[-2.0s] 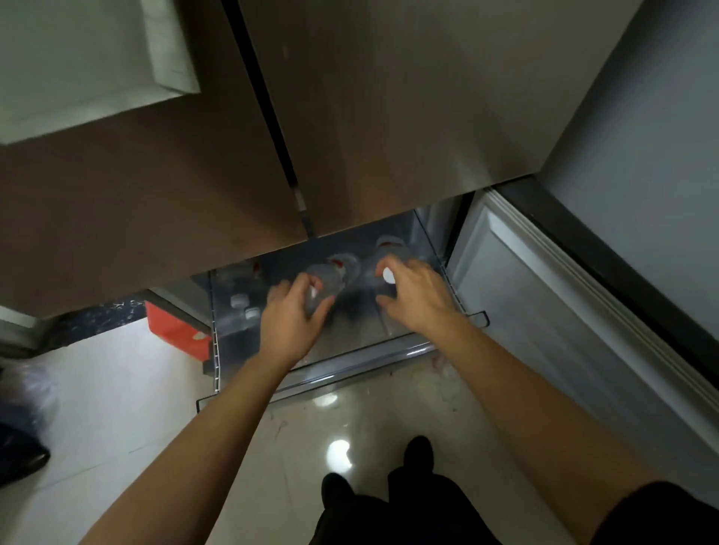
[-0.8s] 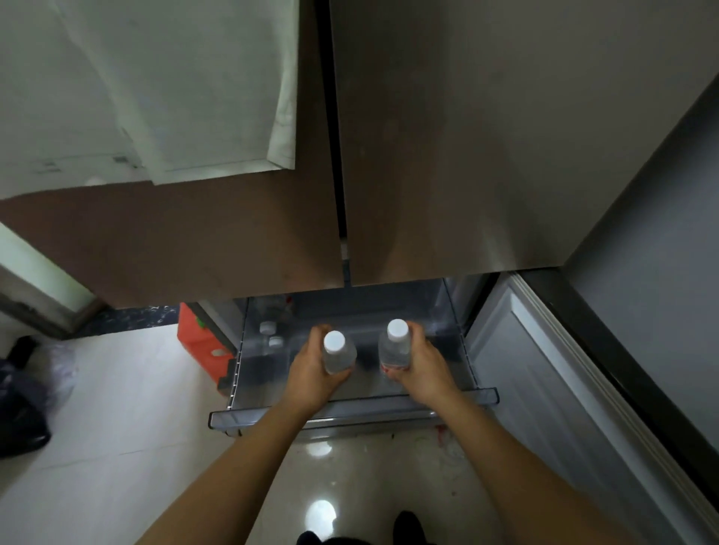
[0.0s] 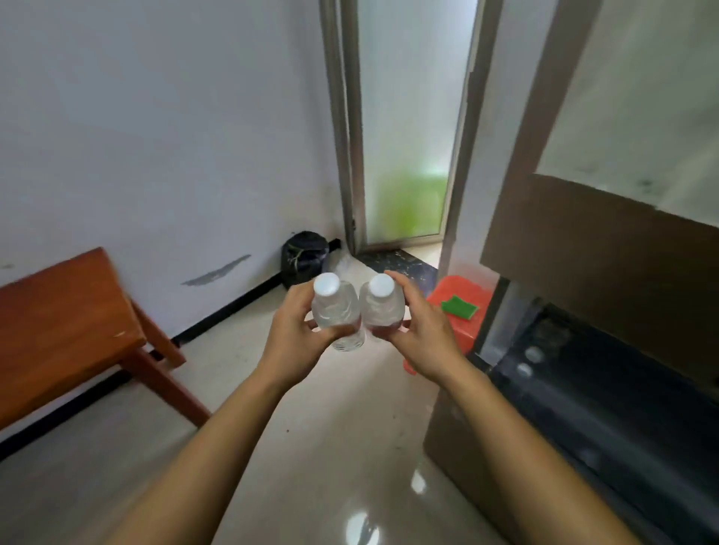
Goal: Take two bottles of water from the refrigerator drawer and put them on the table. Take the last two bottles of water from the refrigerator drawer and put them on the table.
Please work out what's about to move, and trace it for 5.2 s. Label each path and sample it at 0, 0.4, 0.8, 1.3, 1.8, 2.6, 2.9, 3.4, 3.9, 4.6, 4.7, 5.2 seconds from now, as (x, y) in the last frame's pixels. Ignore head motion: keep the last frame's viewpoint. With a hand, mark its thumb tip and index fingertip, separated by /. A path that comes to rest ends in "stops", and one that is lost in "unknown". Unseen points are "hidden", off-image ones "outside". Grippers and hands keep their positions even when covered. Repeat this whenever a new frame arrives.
clear water bottle with white cap: (336, 309) (3, 337) outside outside outside outside outside outside outside hidden hidden hidden
clear water bottle with white cap: (382, 306) (84, 321) outside outside outside outside outside outside outside hidden hidden hidden
left hand: (357, 324)/(335, 278) (47, 348)/outside outside outside outside outside outside outside outside (13, 485)/(74, 404) (105, 481)/(129, 408) (419, 411)/(444, 359)
right hand: (371, 328)/(384, 272) (70, 345)/(80, 290) outside outside outside outside outside outside outside outside outside (479, 541)/outside

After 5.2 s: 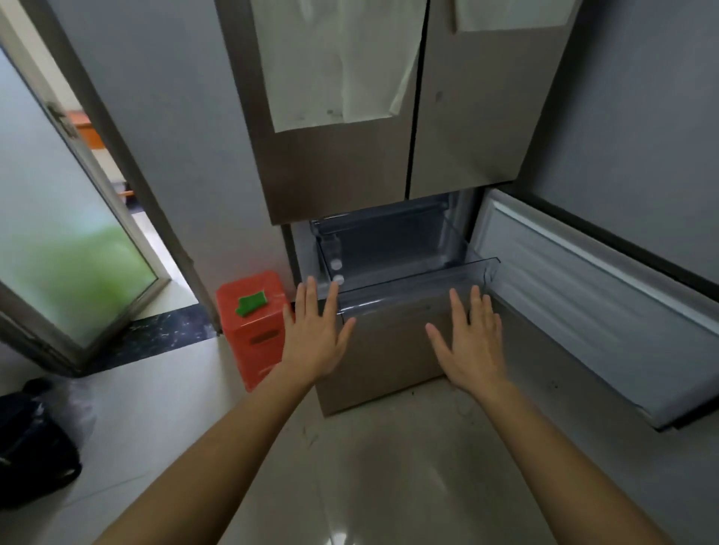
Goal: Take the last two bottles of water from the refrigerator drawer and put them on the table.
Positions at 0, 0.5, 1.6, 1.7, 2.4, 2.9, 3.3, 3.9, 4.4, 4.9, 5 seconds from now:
clear water bottle with white cap: (336, 267) (336, 267) (336, 267) (336, 267) (339, 272) (348, 255) (369, 257) (364, 257) (298, 259) hidden hidden
clear water bottle with white cap: (331, 248) (331, 248) (371, 250) (383, 249) (410, 263) (410, 239) (424, 256) (421, 253) (345, 238) outside outside
left hand: (353, 315)/(332, 278) (355, 273)/(332, 256) (350, 277)/(335, 258) (362, 270)/(352, 253) (362, 293)/(346, 288) (372, 274)/(357, 267) (377, 251)/(364, 244) (378, 256)/(354, 243) (315, 260)/(280, 241) unknown
right hand: (432, 323)/(458, 289) (403, 258)/(410, 249) (357, 245)/(366, 260) (372, 249)/(381, 262) (409, 282)/(412, 285) (418, 246)/(426, 239) (417, 244)/(425, 241) (411, 261)/(421, 237) (335, 261)/(336, 217) outside outside

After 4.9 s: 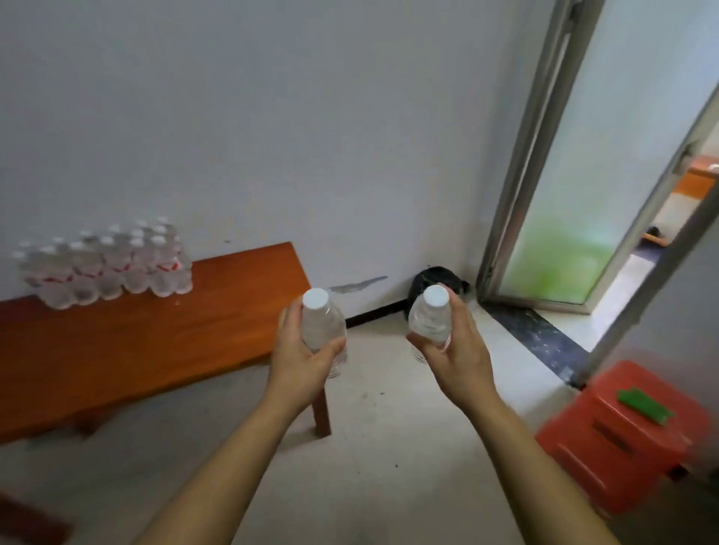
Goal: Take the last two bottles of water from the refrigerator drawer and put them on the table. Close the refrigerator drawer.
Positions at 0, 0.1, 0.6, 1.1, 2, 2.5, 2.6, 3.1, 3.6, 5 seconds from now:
clear water bottle with white cap: (324, 328) (241, 327) (73, 291) (31, 232) (67, 261) (71, 262) (66, 258) (39, 237) (39, 237) hidden
clear water bottle with white cap: (430, 321) (342, 313) (158, 274) (97, 240) (94, 262) (101, 263) (95, 258) (73, 243) (73, 243) hidden
left hand: (346, 337)/(317, 295) (269, 335)/(239, 296) (104, 299)/(71, 274) (55, 249)/(37, 230) (84, 262)/(84, 256) (87, 275)/(82, 252) (85, 270)/(80, 249) (51, 176)/(52, 167) (149, 189)/(156, 166) (718, 536)/outside
right hand: (411, 333)/(440, 286) (332, 327)/(357, 282) (156, 291)/(169, 257) (93, 258)/(98, 227) (103, 273)/(108, 252) (116, 274)/(117, 253) (114, 269)/(113, 244) (119, 180)/(137, 166) (191, 206)/(214, 185) outside

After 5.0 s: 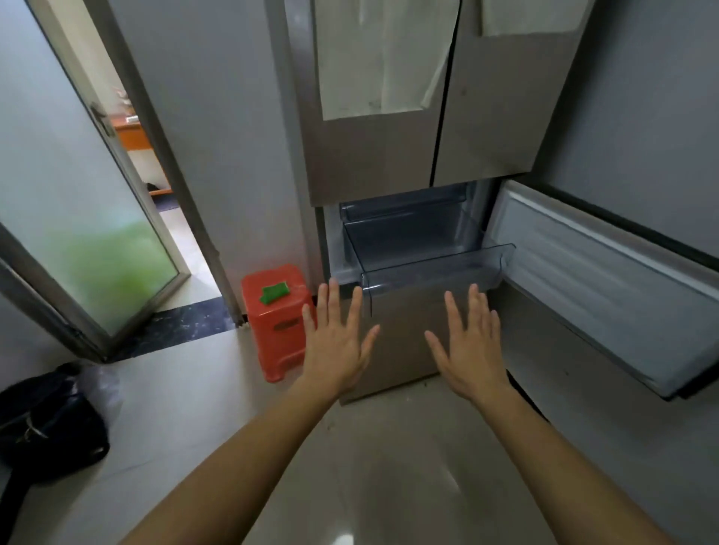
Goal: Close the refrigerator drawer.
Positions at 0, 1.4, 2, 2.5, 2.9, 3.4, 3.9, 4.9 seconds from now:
clear plastic refrigerator drawer: (421, 253) (426, 219) (421, 227) (412, 224) (411, 213) stops
refrigerator compartment door with white lining: (607, 287) (607, 287) (607, 287) (607, 287) (607, 287) (607, 287) (575, 314) (426, 273)
left hand: (376, 323)/(354, 284) (399, 252)/(388, 229) (391, 281)/(390, 255) (392, 267)/(383, 239) (406, 244)/(392, 230) (566, 227)/(564, 207) (598, 231)/(591, 214) (401, 260)/(390, 225)
right hand: (431, 331)/(455, 291) (447, 249)/(448, 228) (431, 273)/(443, 244) (433, 260)/(428, 229) (453, 240)/(458, 225) (666, 226)/(709, 226) (665, 240)/(673, 240) (443, 234)/(449, 215)

